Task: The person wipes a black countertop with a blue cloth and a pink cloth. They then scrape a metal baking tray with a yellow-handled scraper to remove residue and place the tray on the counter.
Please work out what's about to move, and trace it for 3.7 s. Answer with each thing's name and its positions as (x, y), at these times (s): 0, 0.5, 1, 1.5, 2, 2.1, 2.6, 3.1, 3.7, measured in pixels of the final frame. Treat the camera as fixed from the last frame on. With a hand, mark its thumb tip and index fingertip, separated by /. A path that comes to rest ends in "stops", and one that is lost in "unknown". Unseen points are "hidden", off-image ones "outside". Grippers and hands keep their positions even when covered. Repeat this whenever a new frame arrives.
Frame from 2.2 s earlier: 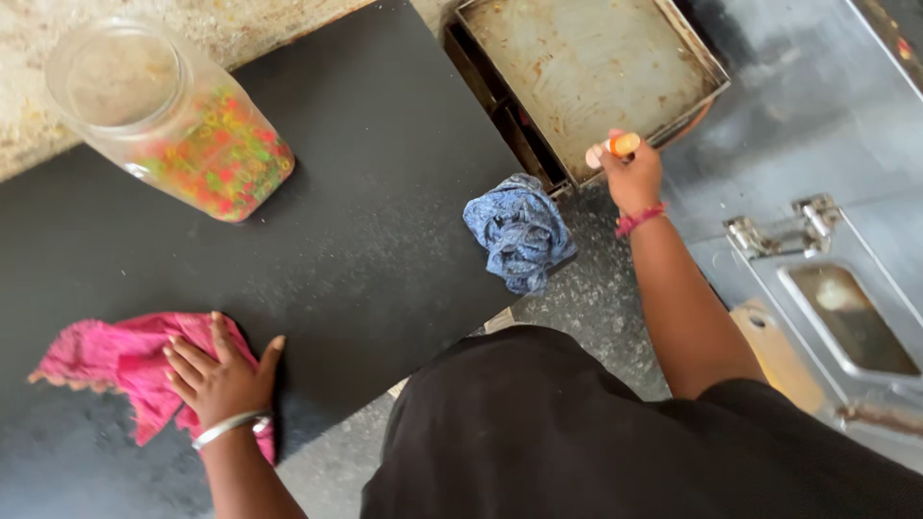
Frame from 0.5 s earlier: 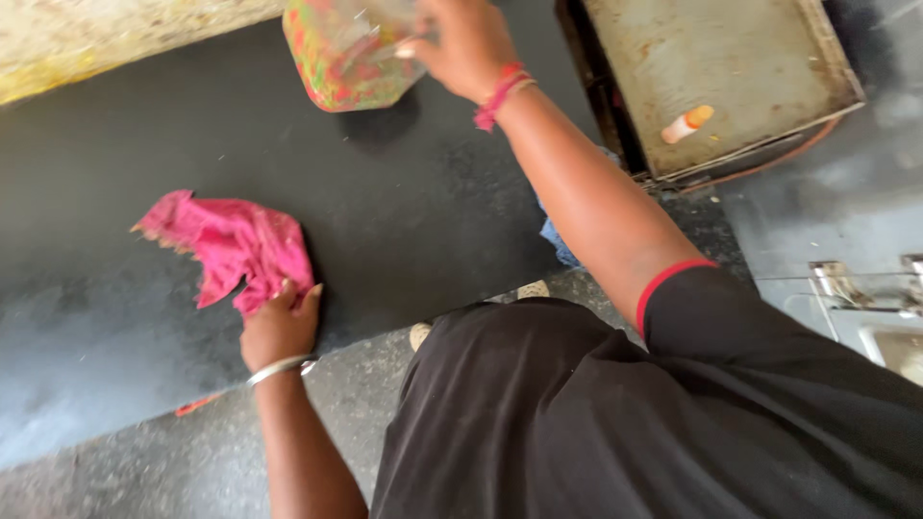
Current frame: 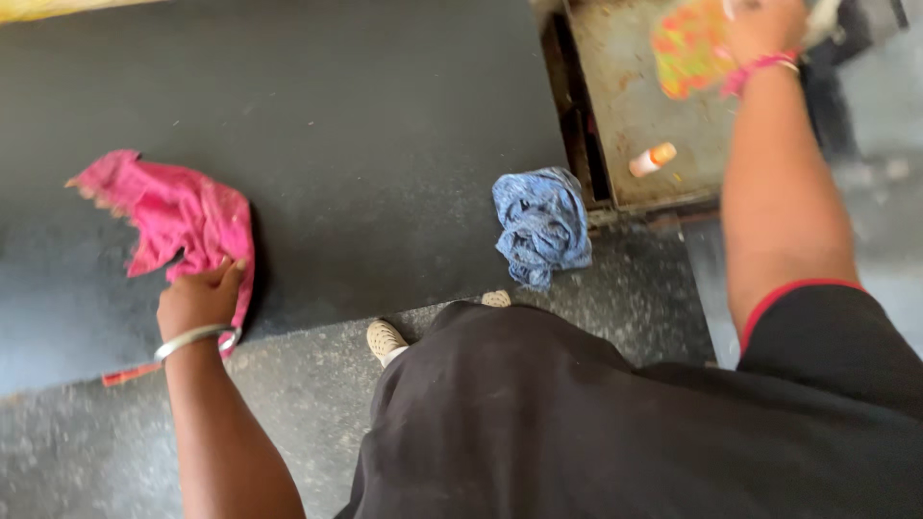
pink cloth: (185, 223) (193, 237) (140, 227) outside outside outside outside outside outside
blue patterned cloth: (541, 225) (541, 225) (509, 183) (516, 166) (278, 7) (185, 33) outside outside (49, 214)
clear plastic jar with colorful contents: (707, 43) (680, 67) (654, 89) stops
left hand: (248, 262)/(229, 263) (276, 284)/(220, 250) (134, 302)/(129, 306) outside unknown

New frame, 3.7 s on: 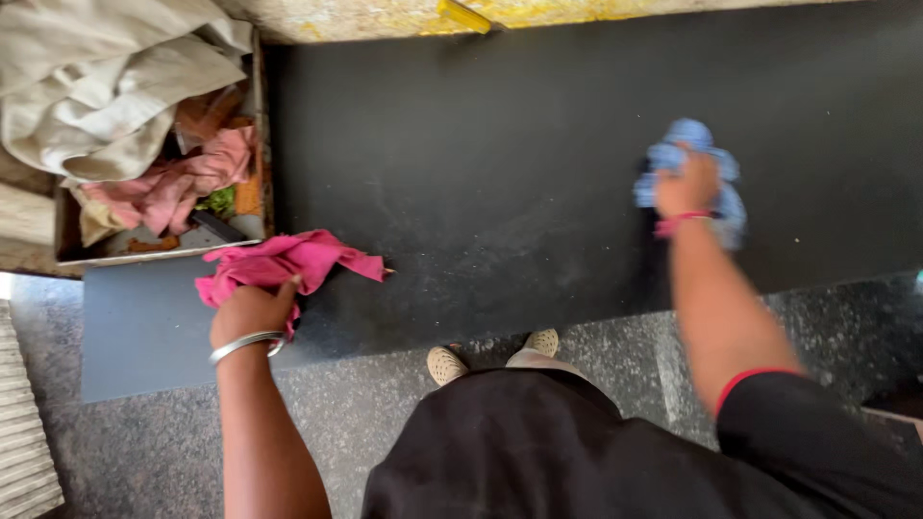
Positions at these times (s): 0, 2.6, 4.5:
blue patterned cloth: (692, 176) (801, 273) (819, 275)
left hand: (299, 281)/(275, 317) (550, 270)/(507, 249) unknown
right hand: (652, 164)/(663, 135) (802, 276)/(827, 250) (811, 280)/(841, 252)

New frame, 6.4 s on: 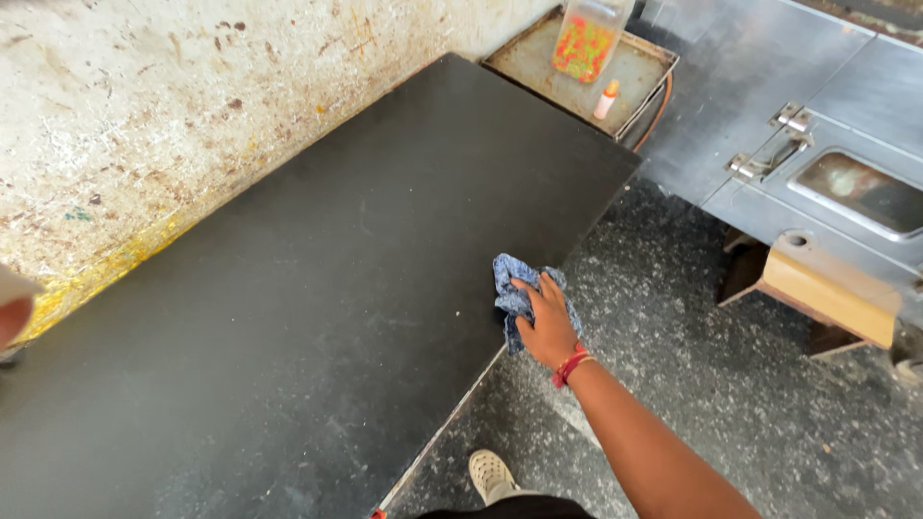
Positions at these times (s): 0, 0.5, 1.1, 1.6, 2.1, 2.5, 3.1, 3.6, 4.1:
blue patterned cloth: (526, 298) (521, 293) (511, 295) (514, 296) (488, 286) (481, 278) (412, 339) (411, 345) (407, 348)
right hand: (520, 319)/(515, 282) (521, 318)/(514, 280) (521, 313)/(514, 279) (521, 314)/(514, 279) (474, 295)/(479, 256) (472, 292)/(472, 256) (391, 356)/(380, 313) (387, 362)/(372, 320) (378, 372)/(368, 321)

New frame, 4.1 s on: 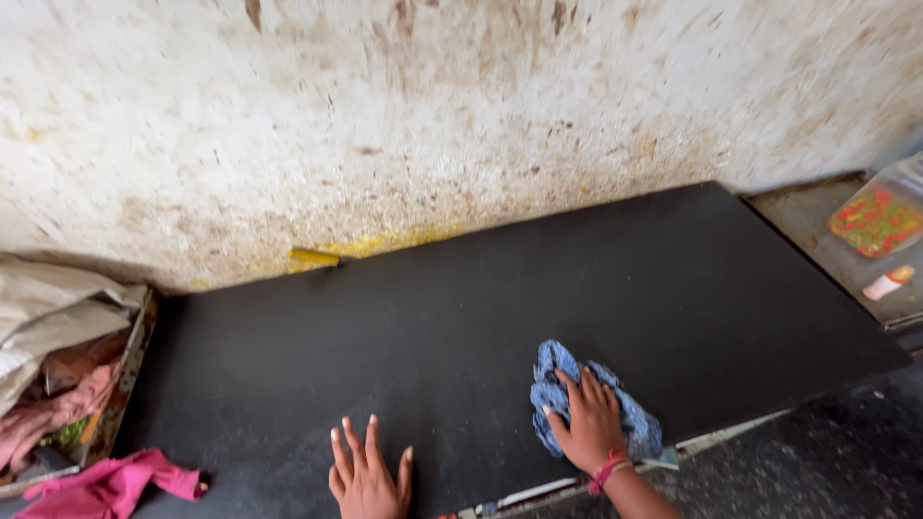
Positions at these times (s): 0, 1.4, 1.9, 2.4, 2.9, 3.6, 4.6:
blue patterned cloth: (588, 404) (549, 440) (549, 440) (549, 440) (561, 404) (616, 346) (530, 326)
left hand: (408, 450)/(367, 417) (388, 438)/(343, 404) (391, 499)/(316, 429) (398, 497)/(330, 418) (442, 445)/(402, 411) (444, 442)/(402, 408) (447, 398)/(406, 366)

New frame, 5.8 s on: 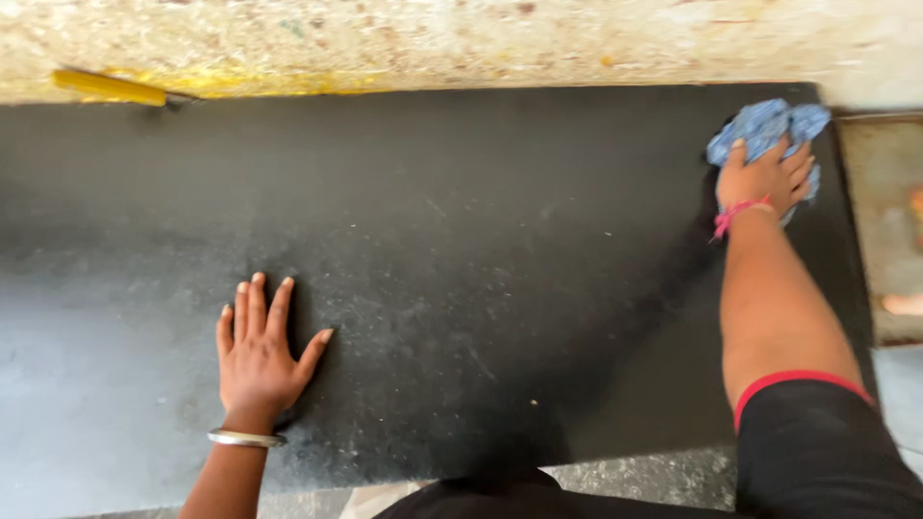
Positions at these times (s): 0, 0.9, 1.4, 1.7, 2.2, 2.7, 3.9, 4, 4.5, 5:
blue patterned cloth: (767, 144) (725, 252) (400, 342) outside outside (494, 500) (31, 266) outside outside outside
left hand: (328, 330)/(283, 277) (290, 318)/(219, 289) (285, 318)/(229, 284) (171, 472)/(169, 419) outside/(114, 500) outside outside outside outside outside
right hand: (739, 137)/(796, 130) (704, 207)/(717, 177) (434, 307)/(444, 260) (441, 423)/(418, 400) (317, 444)/(295, 422) (567, 347)/(606, 330) (231, 185)/(277, 149) (56, 210)/(79, 154) outside outside

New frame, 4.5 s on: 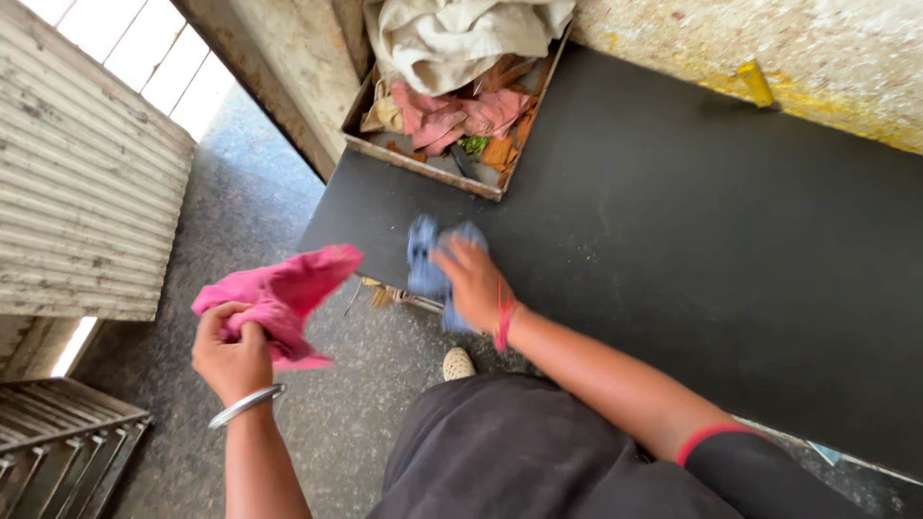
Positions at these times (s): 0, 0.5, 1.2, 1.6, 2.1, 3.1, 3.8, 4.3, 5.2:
pink cloth: (277, 300) (330, 285) (320, 191) (189, 264) (268, 299) (412, 212) hidden hidden hidden
blue patterned cloth: (440, 262) (357, 247) (415, 343) (591, 249) (298, 225) outside (864, 363) outside outside
left hand: (249, 316)/(252, 304) (298, 305)/(298, 285) (292, 205)/(297, 188) (146, 294)/(147, 269) (225, 324)/(217, 303) (533, 255)/(533, 210) (664, 391)/(665, 337) (732, 390)/(706, 358) outside/(887, 352)
right hand: (464, 269)/(442, 243) (368, 251)/(345, 234) (446, 335)/(415, 328) (579, 253)/(574, 223) (294, 247)/(281, 244) outside (830, 376)/(836, 352) outside outside

